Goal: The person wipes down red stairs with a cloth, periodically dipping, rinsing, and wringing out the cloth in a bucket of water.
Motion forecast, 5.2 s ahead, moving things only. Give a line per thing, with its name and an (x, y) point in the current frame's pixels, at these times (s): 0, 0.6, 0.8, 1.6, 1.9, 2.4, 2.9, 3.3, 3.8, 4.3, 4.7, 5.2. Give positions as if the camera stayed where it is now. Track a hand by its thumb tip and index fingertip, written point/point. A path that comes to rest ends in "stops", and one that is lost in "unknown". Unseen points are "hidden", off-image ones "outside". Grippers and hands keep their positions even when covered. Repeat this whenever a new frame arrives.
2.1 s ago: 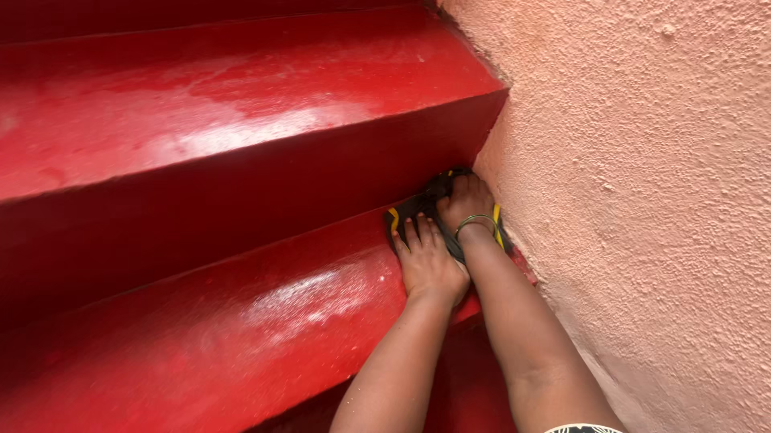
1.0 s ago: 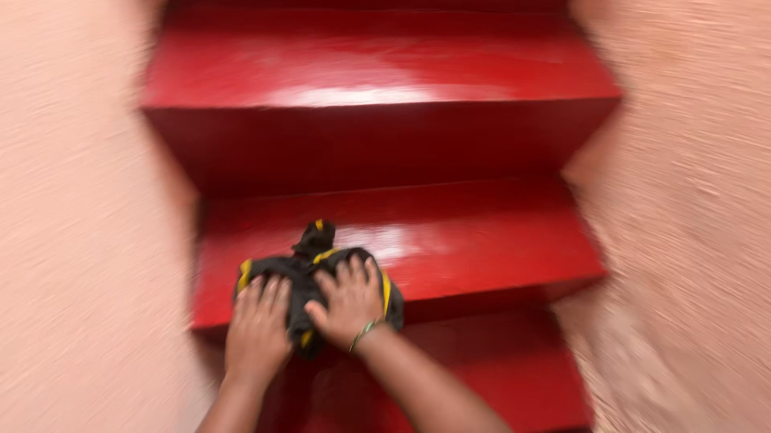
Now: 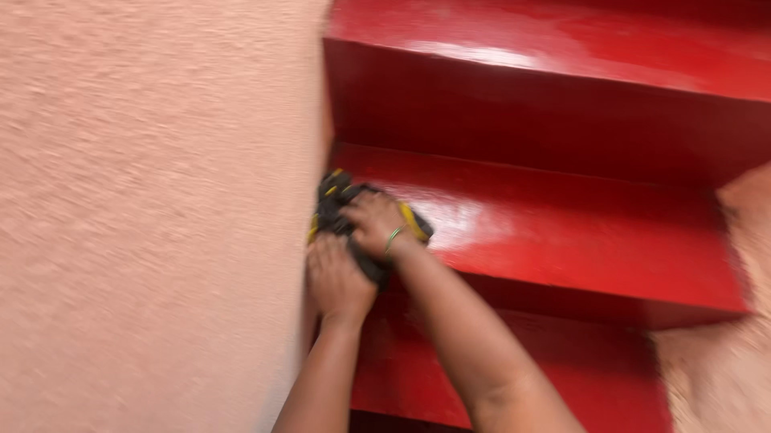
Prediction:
black cloth with yellow stripes: (359, 224) (604, 229) (641, 241) (696, 248) (608, 250) (653, 264) (507, 243) (385, 236) (446, 277) (572, 299) (467, 292) (470, 280)
left hand: (362, 258)/(337, 237) (570, 258)/(595, 217) (599, 263)/(647, 234) (628, 248)/(685, 234) (623, 239)/(666, 229) (635, 238)/(683, 234) (486, 258)/(465, 224) (412, 282)/(392, 272) (436, 303)/(409, 266) (449, 299)/(414, 264) (432, 285)/(417, 257) (418, 327)/(412, 311)
right hand: (359, 234)/(343, 211) (599, 244)/(625, 229) (630, 267)/(622, 249) (685, 263)/(692, 265) (603, 239)/(600, 228) (629, 237)/(642, 231) (483, 249)/(485, 238) (384, 251)/(378, 240) (449, 295)/(432, 276) (552, 298)/(576, 277) (444, 307)/(460, 272) (443, 306)/(446, 264)

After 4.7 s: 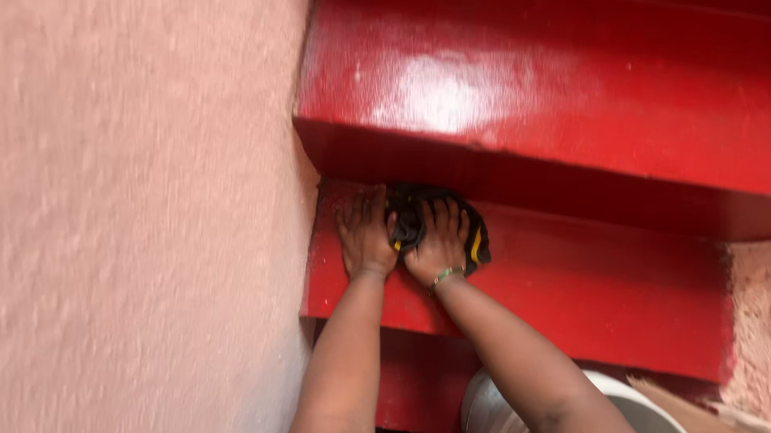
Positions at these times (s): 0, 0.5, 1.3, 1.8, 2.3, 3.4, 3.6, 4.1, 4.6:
black cloth with yellow stripes: (431, 221) (433, 210) (371, 185) (475, 213) (372, 172) (563, 188) (561, 194) (590, 250) (660, 190)
left hand: (395, 214)/(378, 184) (377, 258)/(370, 242) (356, 223)/(347, 220) (419, 213)/(406, 201) (418, 238)/(406, 204) (558, 202)/(564, 176) (551, 203)/(558, 185) (582, 264)/(591, 241) (656, 203)/(664, 182)
right hand: (406, 236)/(425, 200) (403, 237)/(408, 192) (372, 213)/(353, 178) (468, 212)/(493, 176) (363, 179)/(356, 149) (560, 214)/(562, 183) (561, 211)/(561, 187) (609, 282)/(585, 250) (653, 204)/(667, 184)

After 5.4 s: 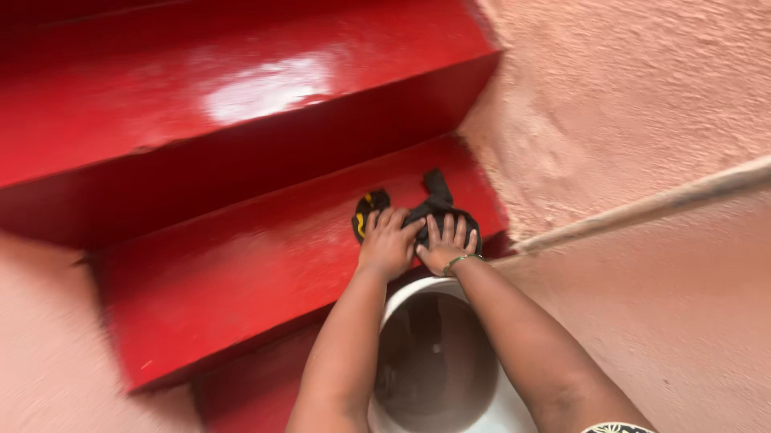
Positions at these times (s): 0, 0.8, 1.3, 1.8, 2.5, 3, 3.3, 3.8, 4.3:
black cloth with yellow stripes: (418, 219) (212, 349) (209, 319) (193, 343) (107, 351) (197, 375) (352, 225) (407, 168) (301, 247)
left hand: (413, 241)/(423, 220) (218, 311)/(196, 286) (267, 306)/(257, 275) (266, 324)/(252, 298) (190, 329)/(180, 302) (254, 377)/(237, 347) (380, 245)/(375, 217) (413, 195)/(419, 171) (324, 273)/(326, 242)
right hand: (418, 244)/(432, 211) (283, 299)/(277, 269) (280, 304)/(273, 266) (275, 323)/(265, 284) (196, 329)/(185, 289) (281, 368)/(264, 326) (386, 246)/(381, 208) (417, 197)/(422, 162) (316, 283)/(338, 231)

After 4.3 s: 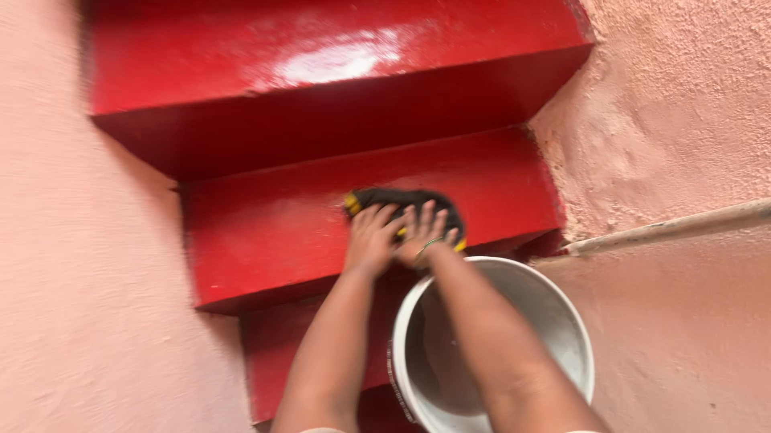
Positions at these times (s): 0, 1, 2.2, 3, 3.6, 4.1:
black cloth with yellow stripes: (406, 216) (286, 304) stops
white plastic bucket: (489, 349) (444, 317) (466, 278) outside outside (470, 421)
left hand: (397, 243)/(404, 216) (365, 282)/(356, 260) (377, 242)/(373, 212) (451, 432)/(449, 397) (448, 403)/(446, 376) (437, 386)/(435, 367)
right hand: (386, 251)/(411, 207) (478, 338)/(465, 312) (552, 296)/(544, 280) outside outside outside

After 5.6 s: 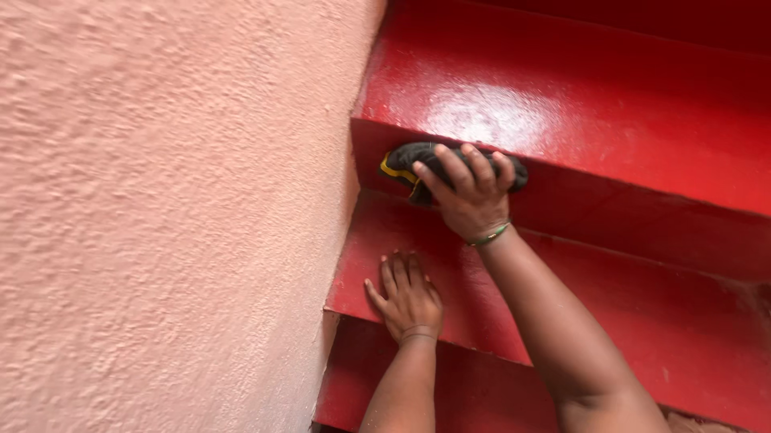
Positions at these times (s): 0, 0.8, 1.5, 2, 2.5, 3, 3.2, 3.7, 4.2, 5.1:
black cloth with yellow stripes: (448, 171) (380, 130) (585, 294) (666, 284) (743, 257) outside outside outside outside outside
left hand: (425, 278)/(409, 253) (429, 278)/(411, 250) (413, 266)/(403, 239) (417, 247)/(402, 216) (523, 294)/(570, 257) (747, 325)/outside (735, 302)/(750, 279) outside outside outside
right hand: (439, 187)/(427, 173) (388, 143)/(374, 132) (551, 317)/(539, 280) (583, 296)/(585, 256) (665, 251)/(681, 237) outside outside outside outside outside

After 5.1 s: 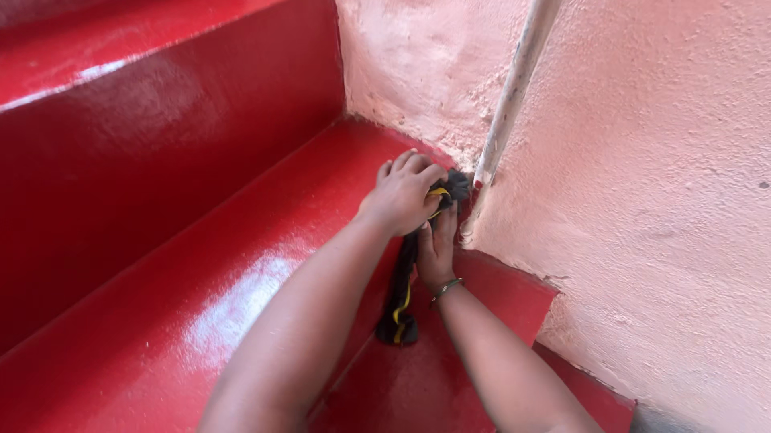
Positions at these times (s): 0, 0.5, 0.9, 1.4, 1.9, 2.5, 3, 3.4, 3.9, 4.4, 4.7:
black cloth with yellow stripes: (417, 241) (416, 249) (381, 311) (391, 291) (387, 281) (370, 312) (392, 315) outside outside outside outside
left hand: (434, 203)/(441, 178) (427, 208)/(442, 177) (422, 210)/(439, 191) (421, 205)/(430, 178) (406, 244)/(399, 202) outside/(293, 407) outside outside outside outside outside
right hand: (423, 222)/(439, 195) (421, 223)/(440, 199) (368, 308)/(389, 282) (412, 245)/(416, 232) (383, 258)/(395, 230) (376, 306)/(395, 278) (371, 313)/(385, 278) outside outside outside outside

